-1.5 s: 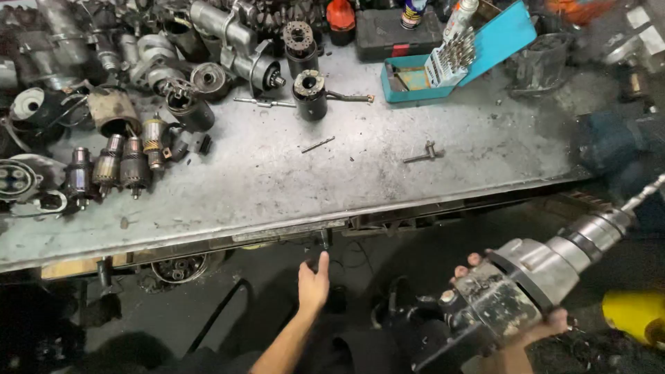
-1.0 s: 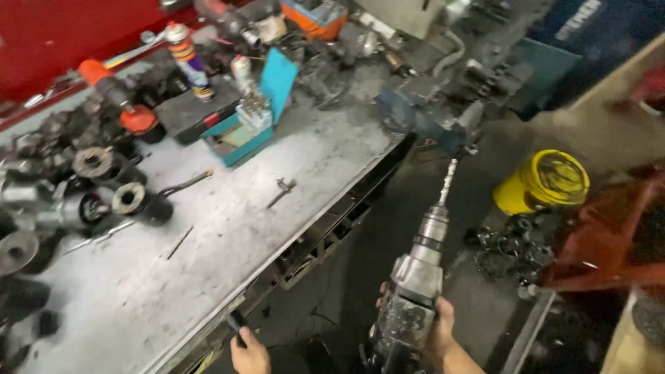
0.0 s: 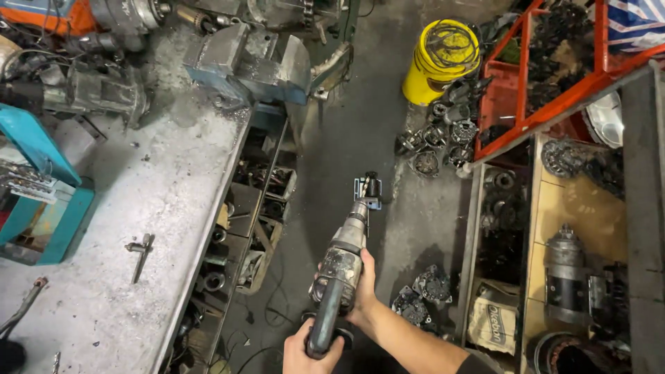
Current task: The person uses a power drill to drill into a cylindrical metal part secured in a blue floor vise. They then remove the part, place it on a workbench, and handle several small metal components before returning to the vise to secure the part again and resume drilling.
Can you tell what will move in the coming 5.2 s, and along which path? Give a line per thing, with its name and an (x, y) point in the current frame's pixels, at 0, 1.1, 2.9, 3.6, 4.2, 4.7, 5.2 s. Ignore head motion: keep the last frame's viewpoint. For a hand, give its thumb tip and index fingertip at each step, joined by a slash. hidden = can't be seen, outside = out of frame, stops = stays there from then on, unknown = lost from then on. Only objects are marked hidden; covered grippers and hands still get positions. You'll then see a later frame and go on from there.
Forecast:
grey power drill: (340, 272) (335, 277) (321, 299) (320, 288) (316, 291) stops
left hand: (340, 340)/(330, 323) (333, 349)/(328, 332) outside/(301, 349) (310, 370)/(293, 350) outside/(287, 357) outside/(295, 357) outside/(301, 357)
right hand: (365, 246)/(325, 261) (365, 251)/(325, 262) (362, 230)/(326, 225) (338, 230)/(318, 238) (342, 230)/(315, 235) (339, 236)/(316, 244) (332, 229)/(314, 237)

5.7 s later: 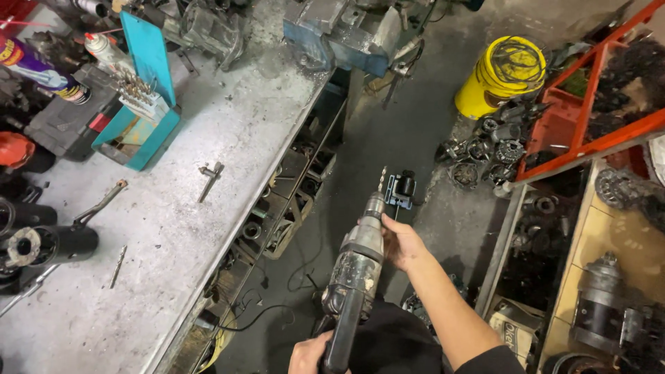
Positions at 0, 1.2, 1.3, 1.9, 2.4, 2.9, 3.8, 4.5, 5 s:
grey power drill: (355, 272) (355, 271) (353, 270) (354, 273) (353, 274) (381, 269) (497, 254) (461, 234) (429, 221)
left hand: (346, 363)/(340, 331) (341, 354)/(339, 327) (338, 354)/(339, 328) (336, 356)/(336, 330) (334, 356)/(334, 330) (362, 349)/(354, 314) (496, 283)/(494, 244) (452, 199)/(461, 202) (410, 136)/(437, 137)
right hand: (382, 214)/(362, 219) (380, 213)/(367, 220) (380, 214)/(367, 220) (368, 220)/(356, 228) (365, 222)/(357, 229) (407, 213)/(396, 210) (490, 226)/(475, 205) (456, 308)/(479, 304) (441, 317)/(450, 297)

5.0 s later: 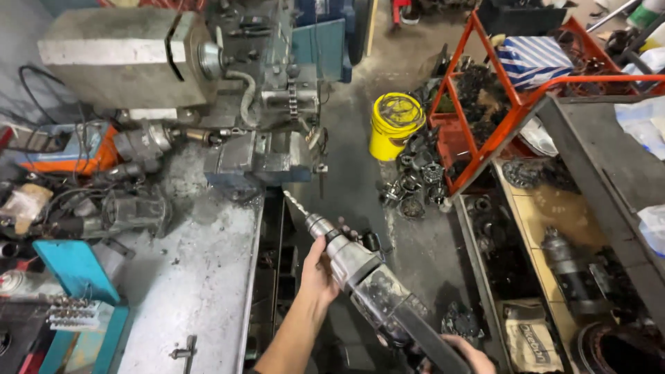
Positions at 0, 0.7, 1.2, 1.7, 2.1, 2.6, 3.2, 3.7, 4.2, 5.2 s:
grey power drill: (376, 289) (366, 312) (373, 317) (373, 321) (371, 323) (373, 328) (371, 327) (386, 307) (398, 314) (385, 324)
left hand: (320, 239)/(341, 227) (321, 253)/(340, 249) (343, 251)/(346, 260) (343, 254)/(363, 271) (338, 262)/(358, 270) (335, 257)/(346, 268) (340, 266)/(351, 276) (339, 253)/(352, 255) (332, 264)/(366, 261) (342, 273)/(369, 275)
right hand: (436, 363)/(433, 339) outside/(398, 365) outside outside/(399, 372) outside/(400, 372) outside outside/(412, 373) outside/(436, 351) outside/(451, 359) outside

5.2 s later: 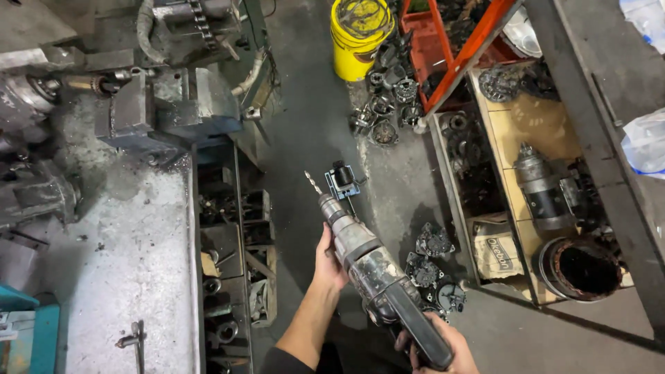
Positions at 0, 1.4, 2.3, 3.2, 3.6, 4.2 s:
grey power drill: (372, 272) (369, 276) (361, 267) (405, 219) (401, 205) (391, 177)
left hand: (324, 223)/(354, 222) (323, 229)/(354, 228) (313, 224)/(335, 224) (309, 246)/(321, 247) (316, 227)/(321, 229) (291, 206)/(295, 210)
right hand: (415, 371)/(408, 318) (403, 367)/(400, 315) (399, 332)/(394, 306) (420, 251)/(414, 235) (412, 222)/(412, 215) (397, 183)/(399, 180)

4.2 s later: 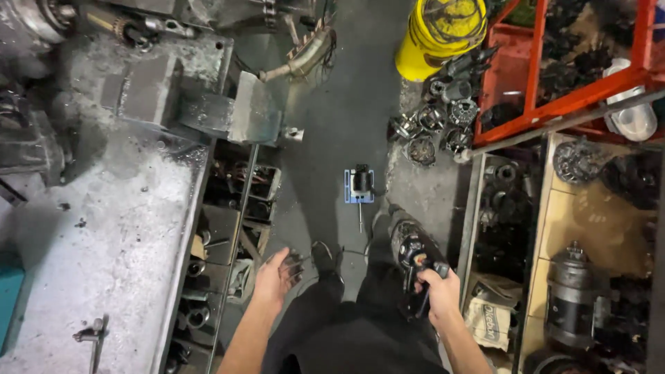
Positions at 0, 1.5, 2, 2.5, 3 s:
grey power drill: (416, 258) (411, 240) (352, 244) (379, 250) (404, 217)
left hand: (285, 250)/(289, 253) (338, 241)/(340, 244) (356, 245)/(364, 252) (384, 243)/(393, 253) (397, 223)/(398, 229)
right hand: (421, 270)/(424, 266) (411, 257)/(413, 253) (353, 262)/(356, 247) (382, 260)/(381, 251) (398, 231)/(392, 224)

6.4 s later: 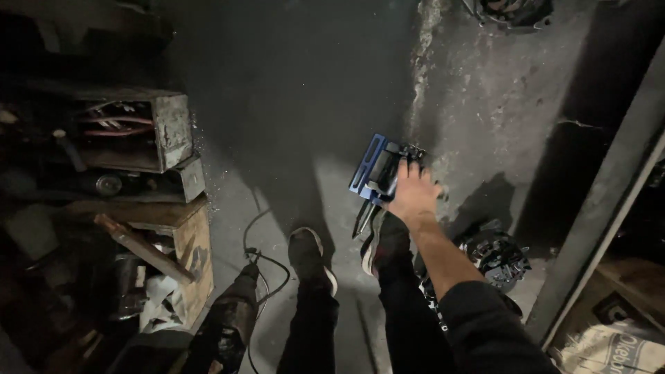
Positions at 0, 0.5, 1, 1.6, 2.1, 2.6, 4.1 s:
grey power drill: hidden hidden (209, 357) outside outside (417, 357) (422, 340)
small blue vise: (382, 175) (359, 165) (361, 186) stops
black cylindrical metal part: (400, 169) (369, 155) (372, 184) stops
right hand: (384, 206)/(406, 160) (371, 186)/(373, 146) (396, 257)/(408, 231) outside outside/(393, 367) (413, 371)/(425, 319) (428, 364)/(436, 295)

